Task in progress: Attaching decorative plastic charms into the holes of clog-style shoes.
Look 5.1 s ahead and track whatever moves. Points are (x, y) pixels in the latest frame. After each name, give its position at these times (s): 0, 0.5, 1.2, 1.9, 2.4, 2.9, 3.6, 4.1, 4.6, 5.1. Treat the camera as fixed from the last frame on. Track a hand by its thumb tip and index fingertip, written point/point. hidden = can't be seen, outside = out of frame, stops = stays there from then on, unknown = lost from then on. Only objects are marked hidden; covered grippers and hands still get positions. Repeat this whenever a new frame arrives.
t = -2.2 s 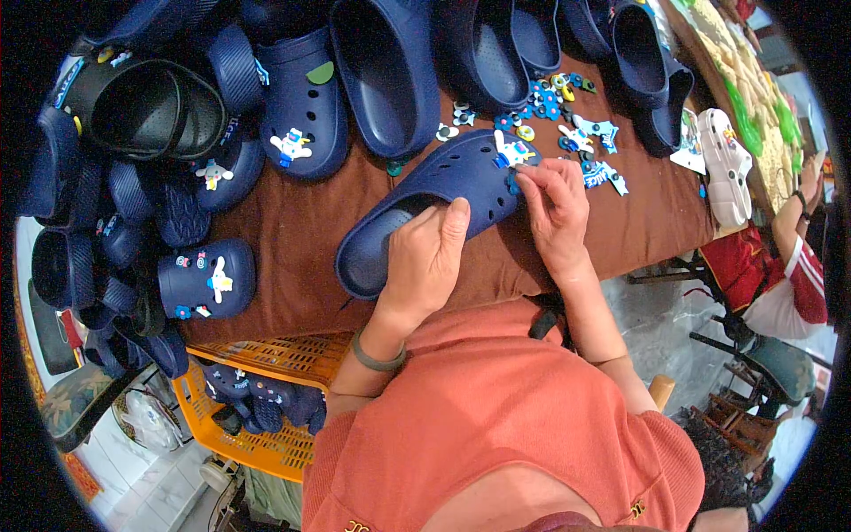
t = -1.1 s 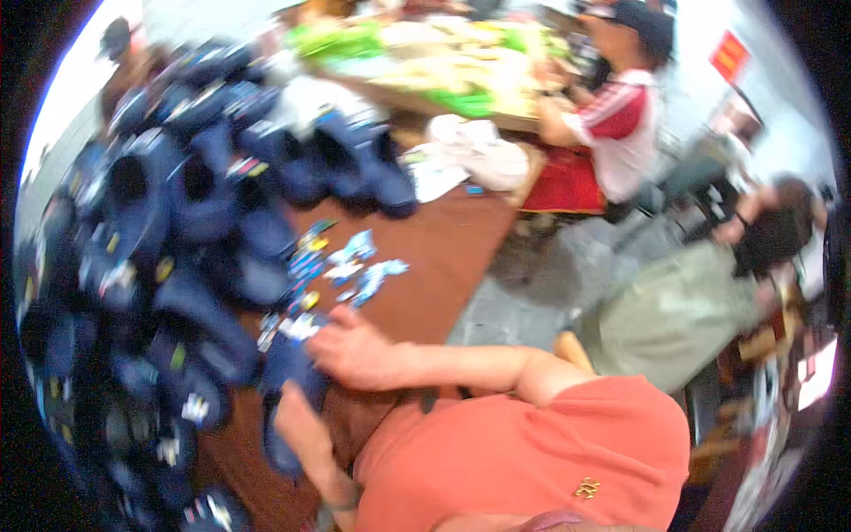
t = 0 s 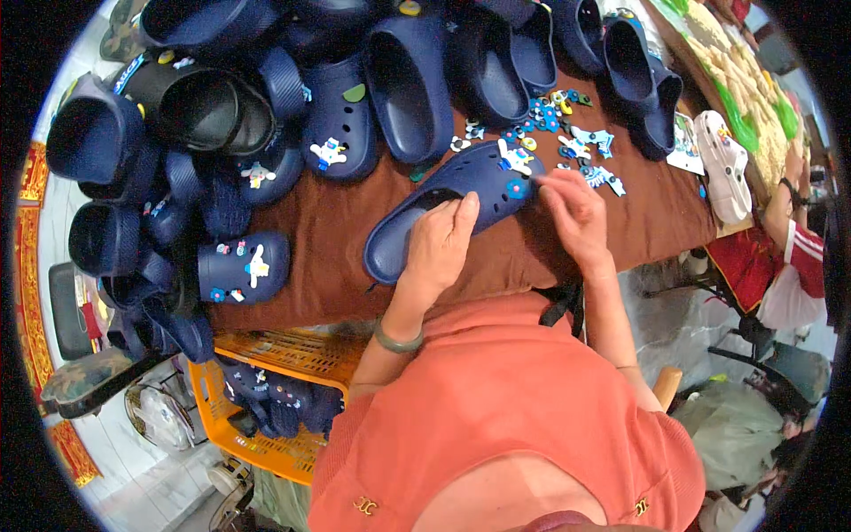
navy blue clog: (452, 202) (459, 204) (457, 203) (455, 204) (453, 202) (449, 198) (473, 237) (484, 242) (481, 244) (475, 247)
blue flower charm: (516, 189) (514, 190) (517, 190) (516, 189) (513, 187) (509, 181) (546, 264) (543, 275) stops
pink and white charm: hidden hidden hidden (497, 204) (492, 202) (491, 195) (525, 282) hidden hidden hidden
left hand: (469, 196)/(463, 221) (467, 202)/(462, 222) (474, 202)/(467, 227) (477, 202)/(473, 222) (482, 205)/(474, 224) (487, 204)/(471, 218) (529, 287)/(519, 260) (517, 299)/(519, 281) (520, 305)/(521, 273) (519, 304)/(521, 264)
right hand: (544, 192)/(541, 179) (604, 180)/(607, 171) (557, 188)/(554, 174) (514, 224)/(503, 204) (510, 244)/(499, 202) (519, 230)/(494, 200) (557, 211)/(551, 183) (603, 190)/(605, 184) (568, 172)/(570, 159) (579, 179)/(581, 161)

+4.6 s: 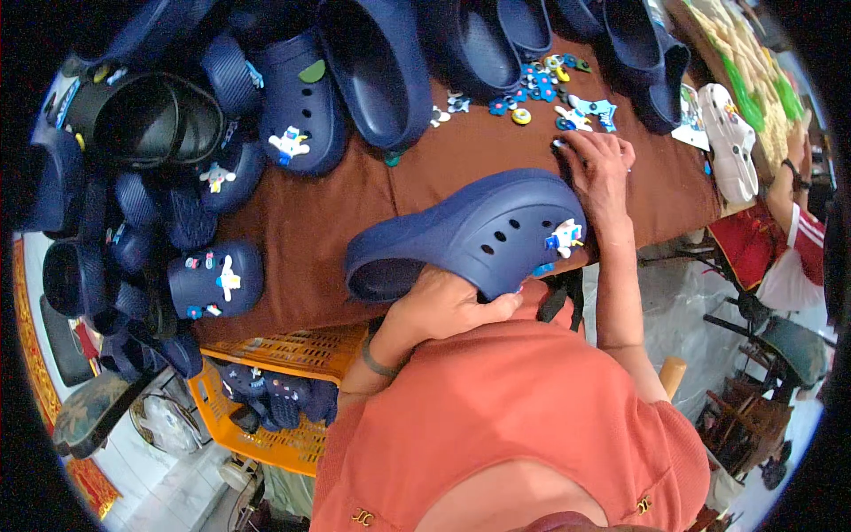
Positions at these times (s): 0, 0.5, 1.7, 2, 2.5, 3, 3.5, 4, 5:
navy blue clog: (468, 235) (462, 238) (456, 240) (452, 231) (447, 216) (455, 217) (455, 230) (457, 227) (449, 227)
blue flower charm: (543, 270) (542, 270) hidden hidden (538, 229) (541, 235) (541, 257) (537, 248) (531, 243)
pink and white charm: hidden hidden hidden hidden (515, 241) (517, 250) (519, 275) (511, 264) (504, 256)
pale gray heart charm: hidden (581, 148) (513, 224) (509, 211) (490, 177) (495, 179) (497, 207) (494, 191) hidden
left hand: (515, 304)/(515, 266) (513, 302)/(514, 256) (515, 306)/(522, 259) (511, 288)/(512, 249) (502, 248)/(481, 245) (506, 264)/(480, 258) (510, 284)/(490, 278) (500, 272)/(478, 268) (498, 261)/(471, 259)
right hand: (564, 147)/(566, 132) (578, 156)/(580, 137) (519, 245)/(517, 221) (516, 228)/(510, 204) (496, 177)/(495, 169) (496, 188)/(483, 167) (495, 216)/(469, 177) (535, 122)/(520, 123) (486, 191)/(489, 182)

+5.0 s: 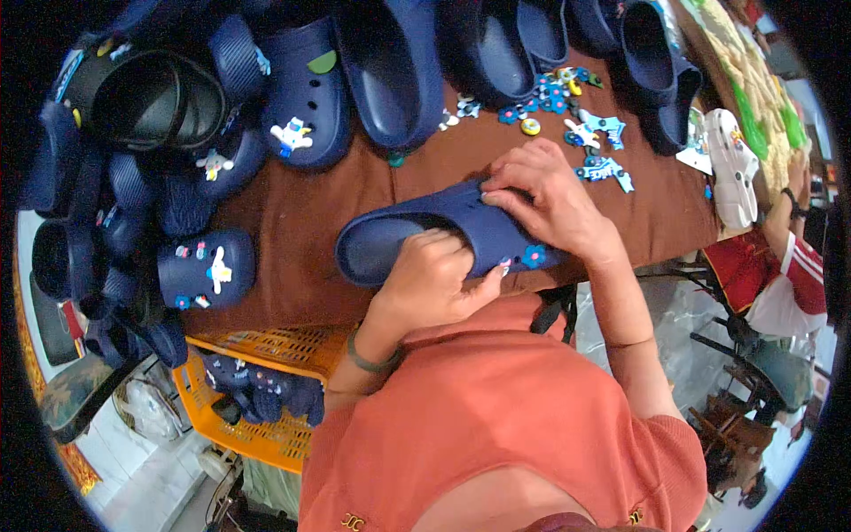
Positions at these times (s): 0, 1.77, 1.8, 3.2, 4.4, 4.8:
navy blue clog: (452, 233) (456, 241) (455, 241) (439, 244) (433, 236) (448, 231)
pink and white charm: (505, 266) (507, 284) (507, 287) hidden (502, 269) (504, 287)
round yellow charm: (531, 126) (488, 186) (489, 190) (467, 235) (460, 203) (482, 224)
left hand: (499, 271)/(471, 267) (485, 244)/(466, 268) (487, 249)/(469, 271) (490, 274)/(494, 270) (470, 207)/(458, 254) (483, 241)/(472, 257)
right hand: (492, 199)/(496, 190) (498, 190)/(489, 178) (498, 191)/(490, 180) (497, 246)/(473, 225) (489, 216)/(471, 190) (502, 231)/(492, 213)

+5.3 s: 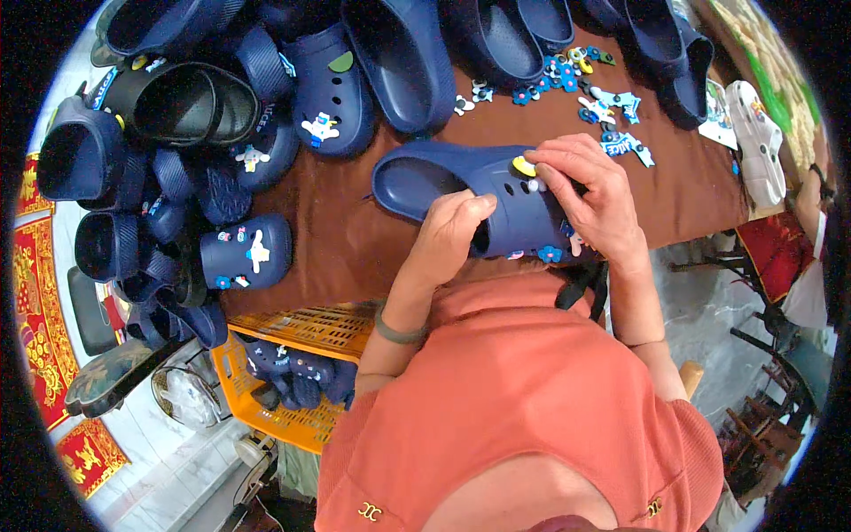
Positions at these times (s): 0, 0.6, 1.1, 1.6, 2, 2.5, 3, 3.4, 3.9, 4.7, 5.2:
navy blue clog: (479, 197) (468, 205) (463, 206) (478, 205) (480, 211) (479, 209) (485, 202) (484, 199) (479, 200) (488, 217) (499, 212)
blue flower charm: (549, 253) hidden hidden hidden (525, 256) (530, 258) (542, 252) (540, 243) (535, 219) (542, 215) (545, 213)
pink and white charm: (516, 254) hidden hidden hidden (491, 259) (497, 261) (507, 252) (506, 243) (502, 216) (509, 226) (514, 233)
pale gray heart charm: (533, 185) (516, 199) (503, 209) hidden hidden hidden hidden hidden hidden hidden (495, 171)
round yellow charm: (524, 166) (490, 213) (473, 213) (470, 202) (470, 199) (476, 198) (496, 178) (495, 171) (499, 153) (488, 180) (615, 117)
left hand: (489, 212)/(485, 207) (497, 221)/(499, 191) (480, 214)/(477, 192) (465, 208)/(477, 197) (463, 212)/(471, 197) (470, 214)/(471, 179) (477, 174)/(479, 197) (463, 154)/(469, 185) (457, 166)/(490, 140) (438, 191)/(463, 173) (452, 199)/(471, 181)
right hand: (538, 180)/(533, 157) (516, 231)/(508, 217) (502, 227)/(511, 167) (488, 227)/(479, 212) (480, 211)/(477, 180) (481, 203)/(466, 154) (502, 183)/(498, 157) (516, 177)/(505, 160) (512, 165)/(508, 150) (489, 187)/(491, 168) (625, 119)/(623, 116)

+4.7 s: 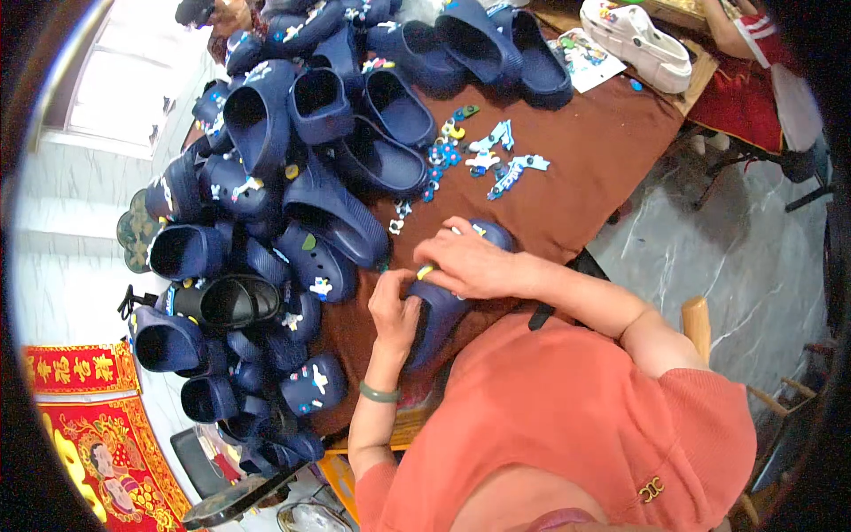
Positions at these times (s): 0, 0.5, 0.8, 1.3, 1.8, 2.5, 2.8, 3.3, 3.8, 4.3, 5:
blue flower charm: (481, 272) (484, 268) (488, 268) (488, 268) (496, 264) (496, 263) (495, 264) (497, 261) hidden hidden hidden
pink and white charm: (463, 293) (470, 296) (476, 294) (478, 292) (488, 287) (489, 287) (489, 288) (492, 284) (482, 290) (478, 290) (472, 290)
round yellow charm: (424, 273) (492, 159) (494, 132) hidden hidden hidden hidden hidden hidden hidden hidden
pale gray heart charm: hidden hidden hidden hidden hidden hidden (456, 181) (428, 257) (430, 276) hidden hidden
left hand: (408, 295)/(413, 276) (418, 295)/(419, 278) (421, 296)/(421, 279) (426, 294)/(418, 277) (434, 293)/(419, 271) (437, 292)/(422, 270) (436, 292)/(421, 271) (436, 291)/(421, 268) (437, 292)/(421, 269) (428, 296)/(421, 272) (430, 291)/(426, 273)
right hand: (427, 277)/(424, 264) (497, 155)/(498, 152) (498, 133)/(494, 122) (501, 165)/(483, 158) (491, 166)/(477, 155) (454, 182)/(448, 171) (462, 184)/(453, 173) (434, 257)/(419, 249) (449, 272)/(434, 274) (446, 300)/(430, 278) (453, 268)/(447, 252)

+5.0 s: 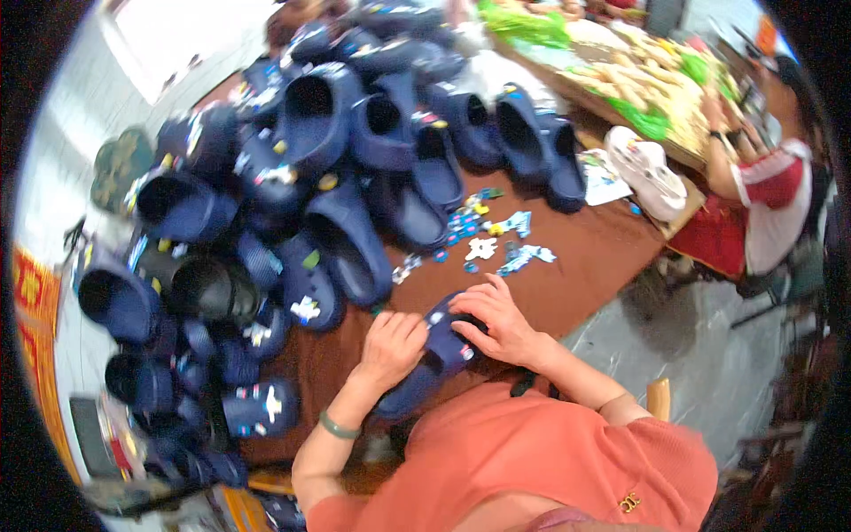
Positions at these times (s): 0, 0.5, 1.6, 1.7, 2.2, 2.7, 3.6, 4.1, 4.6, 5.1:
navy blue clog: (432, 352) (440, 349) (436, 354) (437, 356) (436, 354) (430, 346) (431, 344) (432, 351) (402, 297) (452, 271)
blue flower charm: hidden hidden hidden hidden hidden hidden hidden hidden (393, 264) (474, 217)
pink and white charm: (467, 351) (455, 350) (451, 353) (452, 353) (450, 353) (442, 343) (442, 340) (445, 348) (389, 304) (486, 245)
pale gray heart charm: (436, 318) (429, 320) (427, 321) (427, 321) (426, 321) (420, 315) (421, 315) (419, 321) (363, 284) (426, 255)
left hand: (418, 344)/(424, 326) (406, 344)/(416, 326) (407, 350)/(414, 330) (410, 351)/(419, 331) (402, 348)/(414, 326) (398, 342)/(399, 320) (401, 339)/(407, 327) (402, 345)/(405, 324) (373, 310)/(376, 291) (425, 317)/(405, 281)
right hand: (457, 326)/(455, 311) (456, 306)/(459, 294) (449, 310)/(454, 299) (450, 311)/(453, 300) (451, 308)/(451, 298) (445, 302)/(446, 294) (443, 297)/(443, 290) (450, 306)/(449, 298) (470, 319)/(466, 265) (464, 318)/(467, 281)

